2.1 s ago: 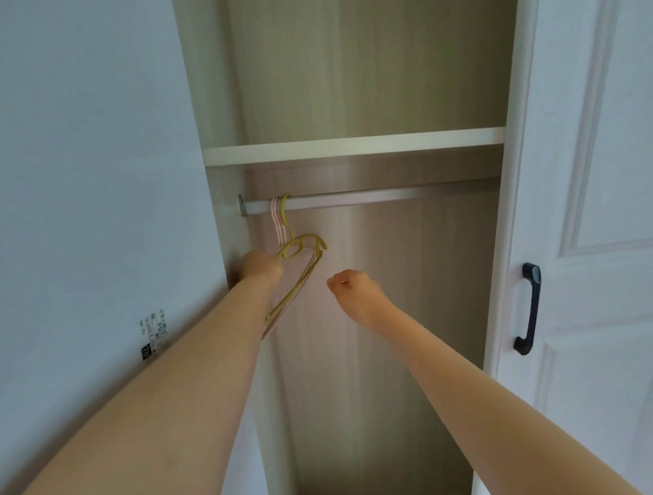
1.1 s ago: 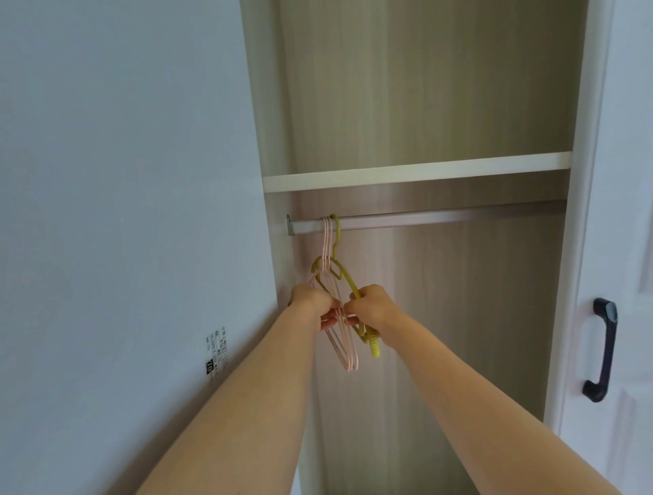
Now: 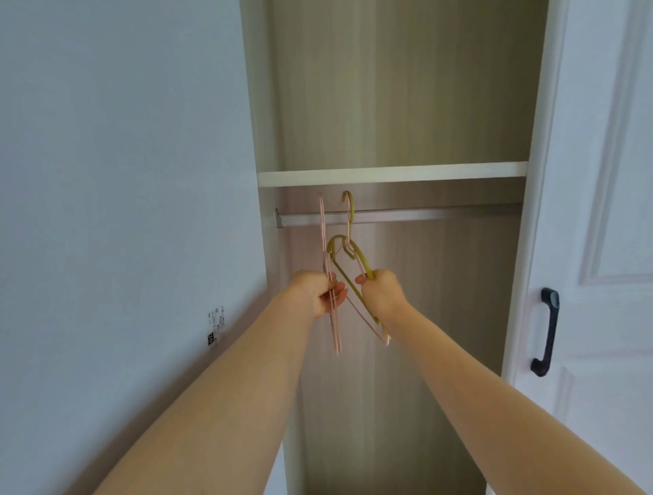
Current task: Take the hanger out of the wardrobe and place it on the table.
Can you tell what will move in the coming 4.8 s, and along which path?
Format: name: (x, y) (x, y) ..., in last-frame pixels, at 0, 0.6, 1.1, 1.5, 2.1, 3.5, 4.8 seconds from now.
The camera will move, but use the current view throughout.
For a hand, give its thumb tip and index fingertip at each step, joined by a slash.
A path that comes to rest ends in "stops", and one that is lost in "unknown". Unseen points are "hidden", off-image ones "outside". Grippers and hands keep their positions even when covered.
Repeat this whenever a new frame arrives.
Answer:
bunch of pink and yellow hangers: (345, 281) (383, 410) outside hidden hidden hidden outside
left hand: (330, 290)/(338, 281) (359, 429)/(371, 417) outside unknown
right hand: (368, 280)/(360, 280) (409, 416)/(403, 425) outside unknown

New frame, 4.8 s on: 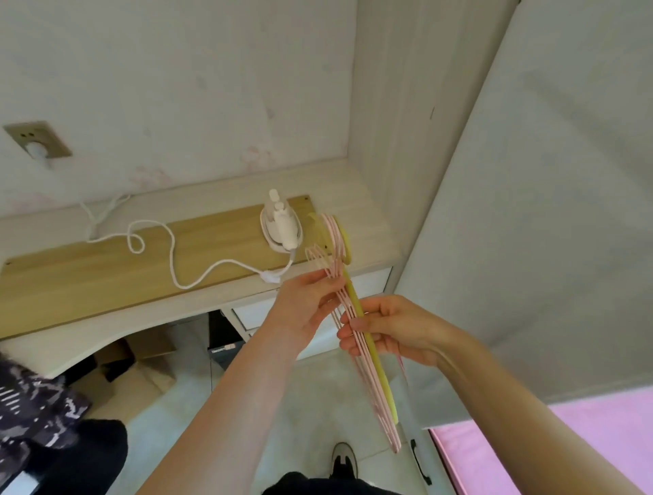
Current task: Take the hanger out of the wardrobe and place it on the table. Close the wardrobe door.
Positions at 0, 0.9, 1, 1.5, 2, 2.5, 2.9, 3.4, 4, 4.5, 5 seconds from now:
bunch of pink and yellow hangers: (352, 316) (334, 230) (337, 225) (353, 207) (352, 196) (354, 201) (355, 206) (354, 211) stops
left hand: (346, 283)/(349, 276) (335, 156)/(340, 160) (333, 152)/(340, 159) (321, 166)/(326, 168) (318, 183)/(323, 178) (313, 195)/(310, 179) (327, 226)/(329, 204) (326, 236)/(326, 212) (328, 238)/(325, 210) (330, 236)/(342, 212) (347, 269)/(362, 251)
right hand: (349, 327)/(339, 325) (325, 229)/(321, 234) (329, 225)/(323, 231) (349, 215)/(346, 218) (354, 220)/(353, 224) (359, 224)/(358, 226) (357, 225)/(356, 227) (357, 226)/(355, 229) (356, 252)/(358, 237) (351, 264)/(362, 241) (375, 295)/(398, 276)

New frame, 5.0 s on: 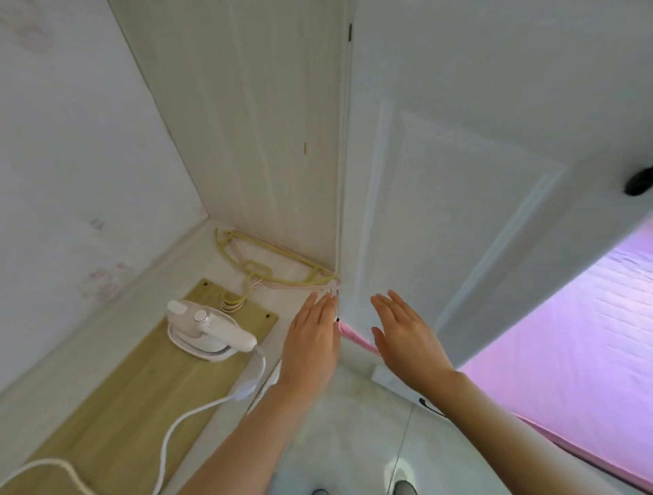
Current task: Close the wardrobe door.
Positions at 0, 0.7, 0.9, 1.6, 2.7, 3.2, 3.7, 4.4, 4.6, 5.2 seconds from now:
white wardrobe door with black handle: (480, 163) (480, 163) (480, 163) (495, 70) (475, 56) (447, 47) (399, 42) (378, 32) (363, 31) (329, 33)
left hand: (334, 327)/(334, 301) (506, 319)/(500, 300) (586, 278)/(569, 255) outside (645, 100)/outside (592, 68)/(609, 17) (540, 54)/(540, 11) (457, 61)/(472, 11) (441, 59)/(453, 13) (414, 52)/(423, 11)
right hand: (374, 328)/(377, 299) (561, 344)/(552, 312) (625, 313)/(607, 282) (621, 216)/(623, 209) (618, 149)/(612, 145) (578, 104)/(598, 98) (523, 84)/(536, 79) (503, 59)/(526, 0) (476, 58)/(497, 2) (422, 69)/(437, 14)

